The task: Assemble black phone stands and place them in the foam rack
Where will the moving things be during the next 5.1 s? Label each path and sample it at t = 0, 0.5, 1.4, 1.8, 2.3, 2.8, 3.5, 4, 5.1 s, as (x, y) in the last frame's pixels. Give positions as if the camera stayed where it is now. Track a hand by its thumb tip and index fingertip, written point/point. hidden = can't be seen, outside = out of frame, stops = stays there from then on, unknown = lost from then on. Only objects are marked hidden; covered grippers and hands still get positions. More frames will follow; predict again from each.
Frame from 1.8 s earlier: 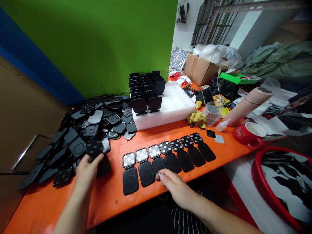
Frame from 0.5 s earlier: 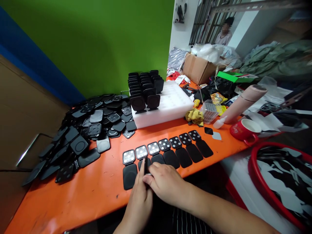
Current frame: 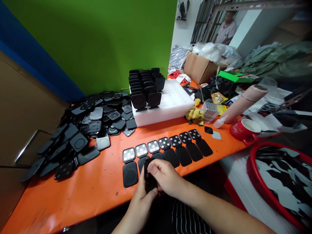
black folding phone stand: (149, 174) (151, 177) (147, 175) (148, 174) (147, 183) (148, 179) (149, 170) (134, 170) (115, 166)
left hand: (154, 185)/(147, 164) (151, 192)/(151, 169) (149, 179)/(152, 170) (145, 182)/(149, 173) (144, 191)/(149, 175) (146, 185)/(148, 175) (147, 168)/(143, 160) (129, 155)/(128, 149) (163, 179)/(169, 171)
right hand: (150, 168)/(149, 177) (153, 171)/(156, 178) (153, 173)/(153, 185) (155, 167)/(152, 181) (153, 171)/(153, 179) (154, 171)/(152, 182) (178, 174)/(175, 186) (195, 172)/(197, 175) (229, 117)/(222, 120)

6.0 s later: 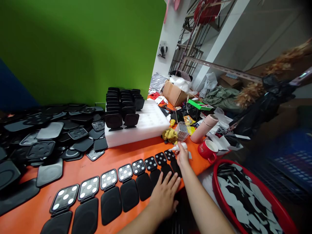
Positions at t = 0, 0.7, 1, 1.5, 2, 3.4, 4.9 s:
small white glue bottle: (180, 148) (179, 148) (179, 148) (178, 147) (178, 148) (171, 153) (159, 155)
right hand: (178, 142)/(178, 144) (178, 143)/(176, 145) (178, 143)/(176, 145) (178, 143)/(175, 145) (178, 143)/(175, 145) (170, 148)/(167, 151) (158, 152)/(156, 156)

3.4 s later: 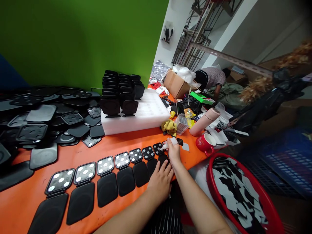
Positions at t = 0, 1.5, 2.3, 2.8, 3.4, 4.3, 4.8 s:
small white glue bottle: (170, 143) (158, 144) (153, 144) (147, 145) (138, 148) (130, 146) (114, 152)
left hand: (175, 184)/(176, 168) (153, 198)/(159, 178) (155, 197)/(158, 178) (156, 198)/(158, 178) (142, 200)/(146, 184) (121, 204)/(130, 191) (121, 203)/(128, 192)
right hand: (169, 139)/(166, 142) (156, 142)/(154, 146) (151, 141)/(147, 145) (143, 142)/(141, 145) (134, 145)/(131, 149) (125, 143)/(124, 148) (108, 151)/(110, 153)

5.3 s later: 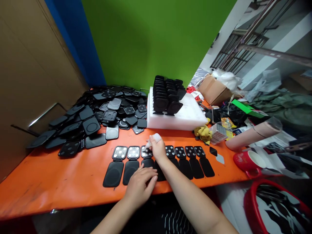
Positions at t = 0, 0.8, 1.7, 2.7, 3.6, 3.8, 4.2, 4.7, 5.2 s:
small white glue bottle: (154, 139) (144, 138) (128, 137) hidden (188, 131) stops
black square pad: (213, 151) (213, 151) (213, 151) (213, 151) (216, 150) (217, 150) (203, 149) stops
left hand: (155, 178)/(159, 176) (146, 175)/(148, 177) (134, 171)/(131, 181) (138, 172)/(134, 179) (212, 198)/(217, 185) (215, 191)/(215, 173) (213, 190)/(211, 169) unknown
right hand: (151, 136)/(149, 140) (140, 135)/(139, 139) (123, 136)/(124, 140) unknown

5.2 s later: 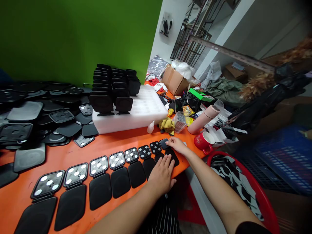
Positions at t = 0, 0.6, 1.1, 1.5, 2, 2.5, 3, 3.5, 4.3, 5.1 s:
black square pad with white backing: hidden hidden (184, 146) (180, 148) (176, 145) (170, 141) (173, 139) (170, 138) (155, 148) (155, 148)
right hand: (166, 142)/(170, 145) (174, 140)/(175, 141) (184, 150)/(185, 145) (181, 147)/(184, 148) (178, 145)/(176, 141) (173, 141)/(174, 141) (174, 137)/(176, 138) (167, 141)/(168, 139) (159, 147)/(162, 149) (158, 147)/(162, 149)

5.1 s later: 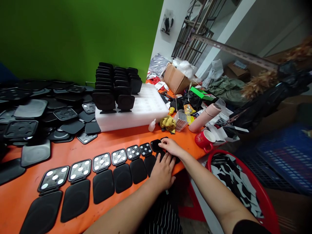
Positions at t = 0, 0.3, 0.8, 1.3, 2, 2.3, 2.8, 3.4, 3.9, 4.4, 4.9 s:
left hand: (179, 177)/(176, 158) (178, 177)/(176, 158) (178, 177)/(176, 158) (178, 177)/(176, 158) (178, 177)/(176, 158) (177, 177)/(176, 158) (177, 175)/(180, 163) (177, 174)/(181, 168) stops
right hand: (159, 144)/(163, 146) (159, 144)/(163, 146) (158, 144)/(163, 146) (157, 144)/(162, 145) (169, 151)/(165, 146) (166, 147)/(162, 143) (211, 167)/(207, 160) (230, 163)/(224, 158) (228, 166)/(221, 158) (224, 163)/(223, 162) (222, 165)/(219, 158)

